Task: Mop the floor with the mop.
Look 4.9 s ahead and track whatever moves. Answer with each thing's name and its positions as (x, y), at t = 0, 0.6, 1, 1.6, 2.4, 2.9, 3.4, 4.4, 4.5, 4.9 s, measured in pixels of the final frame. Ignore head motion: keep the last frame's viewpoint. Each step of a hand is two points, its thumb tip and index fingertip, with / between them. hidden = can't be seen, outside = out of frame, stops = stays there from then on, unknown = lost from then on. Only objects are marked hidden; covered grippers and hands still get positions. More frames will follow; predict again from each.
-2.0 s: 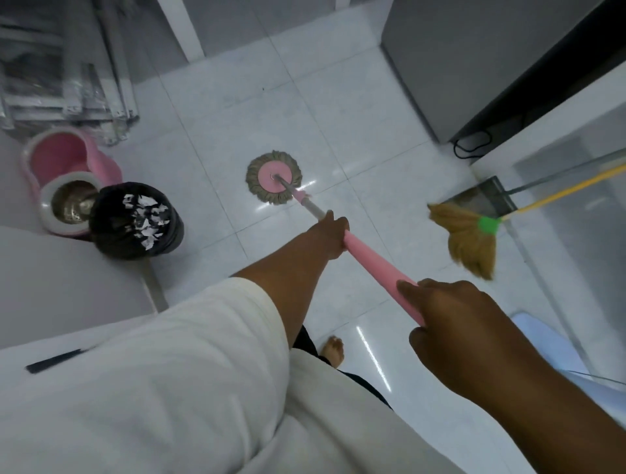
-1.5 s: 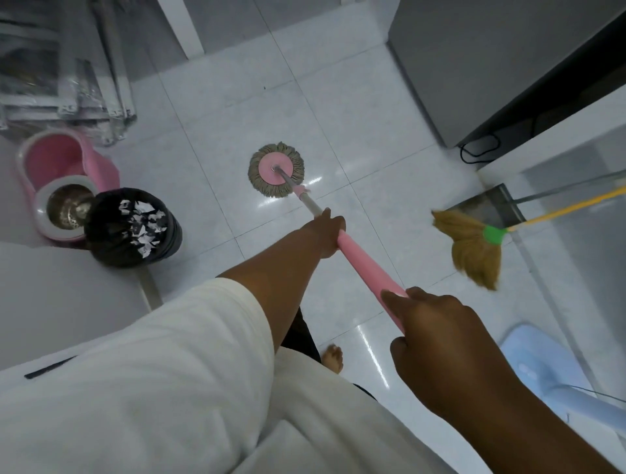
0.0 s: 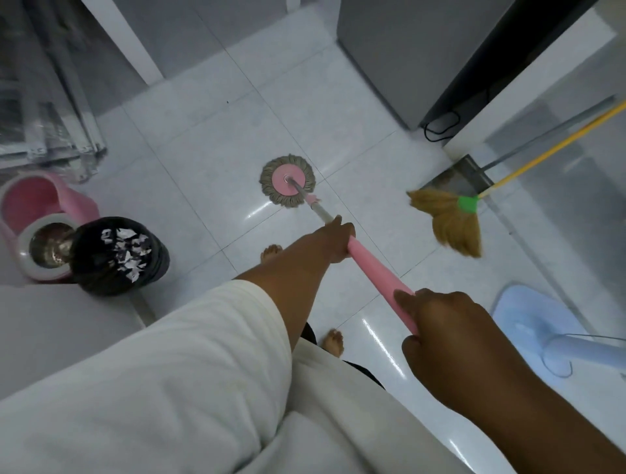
pink spin mop: (323, 212) (286, 93) (271, 48) (343, 164) (346, 132) (337, 77) outside outside outside outside
left hand: (346, 250)/(347, 234) (311, 142)/(317, 135) (292, 96)/(297, 88) (359, 212)/(363, 200) (356, 187)/(361, 177) (371, 143)/(369, 135) (371, 68)/(367, 66) outside outside outside
right hand: (406, 319)/(388, 293) (339, 139)/(339, 125) (302, 77)/(306, 70) (410, 241)/(401, 220) (404, 176)/(400, 167) (424, 88)/(411, 74) outside outside outside outside

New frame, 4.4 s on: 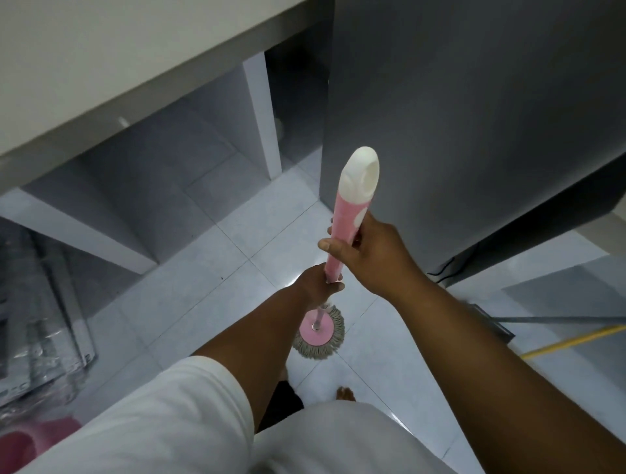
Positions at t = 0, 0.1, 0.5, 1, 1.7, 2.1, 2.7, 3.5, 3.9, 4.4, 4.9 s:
pink spin mop: (331, 278) (327, 275) (317, 286) (316, 287) (271, 257) (199, 248) (42, 261) outside outside hidden outside
left hand: (344, 283)/(340, 278) (340, 283)/(337, 273) (328, 288)/(327, 274) (327, 299)/(327, 282) (283, 257)/(280, 248) (208, 244)/(208, 235) (58, 247)/(59, 246) outside outside unknown
right hand: (320, 236)/(333, 217) (316, 250)/(327, 235) (307, 272)/(313, 262) (303, 285)/(309, 271) (235, 241)/(245, 224) (138, 228)/(150, 208) outside outside unknown

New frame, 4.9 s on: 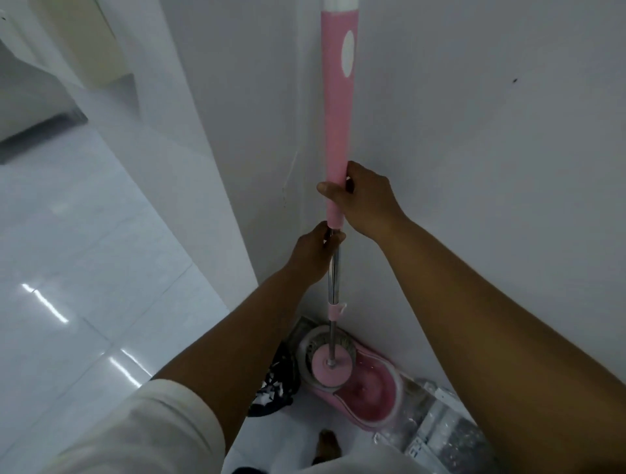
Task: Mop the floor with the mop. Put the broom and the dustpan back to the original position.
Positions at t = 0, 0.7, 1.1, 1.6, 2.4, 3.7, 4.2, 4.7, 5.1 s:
pink spin mop: (335, 249) (321, 231) (319, 241) (319, 241) hidden hidden hidden hidden hidden
left hand: (339, 232)/(338, 236) (324, 222)/(321, 226) (316, 245)/(298, 227) (93, 385)/(49, 360) unknown
right hand: (319, 180)/(331, 177) (308, 183)/(319, 188) (319, 213)/(329, 196) (122, 362)/(138, 306) outside unknown

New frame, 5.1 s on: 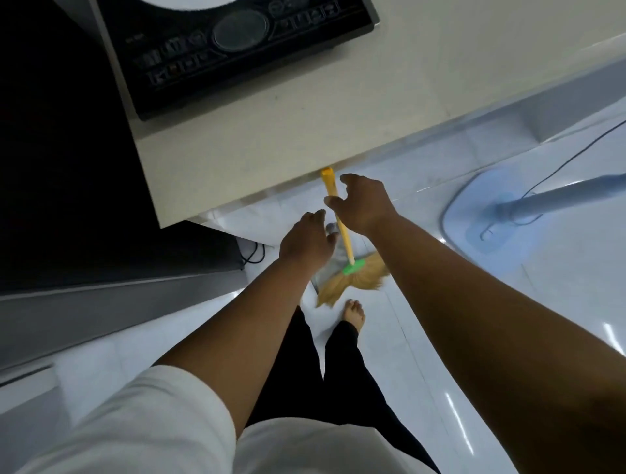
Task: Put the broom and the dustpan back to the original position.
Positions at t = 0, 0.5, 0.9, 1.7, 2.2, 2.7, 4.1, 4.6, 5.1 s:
yellow-handled straw broom: (346, 239) (357, 256) (374, 249) (426, 260) (449, 343) outside outside outside outside
gray long-handled dustpan: (333, 262) (335, 260) (339, 261) (375, 259) (396, 307) (397, 397) outside outside outside
left hand: (336, 227)/(323, 210) (337, 229)/(334, 217) (366, 224)/(362, 216) (500, 255)/(486, 256) (590, 438)/(567, 427) outside outside outside outside
right hand: (327, 196)/(341, 179) (352, 212)/(361, 208) (404, 206)/(410, 203) (605, 247)/(610, 258) outside outside outside outside outside

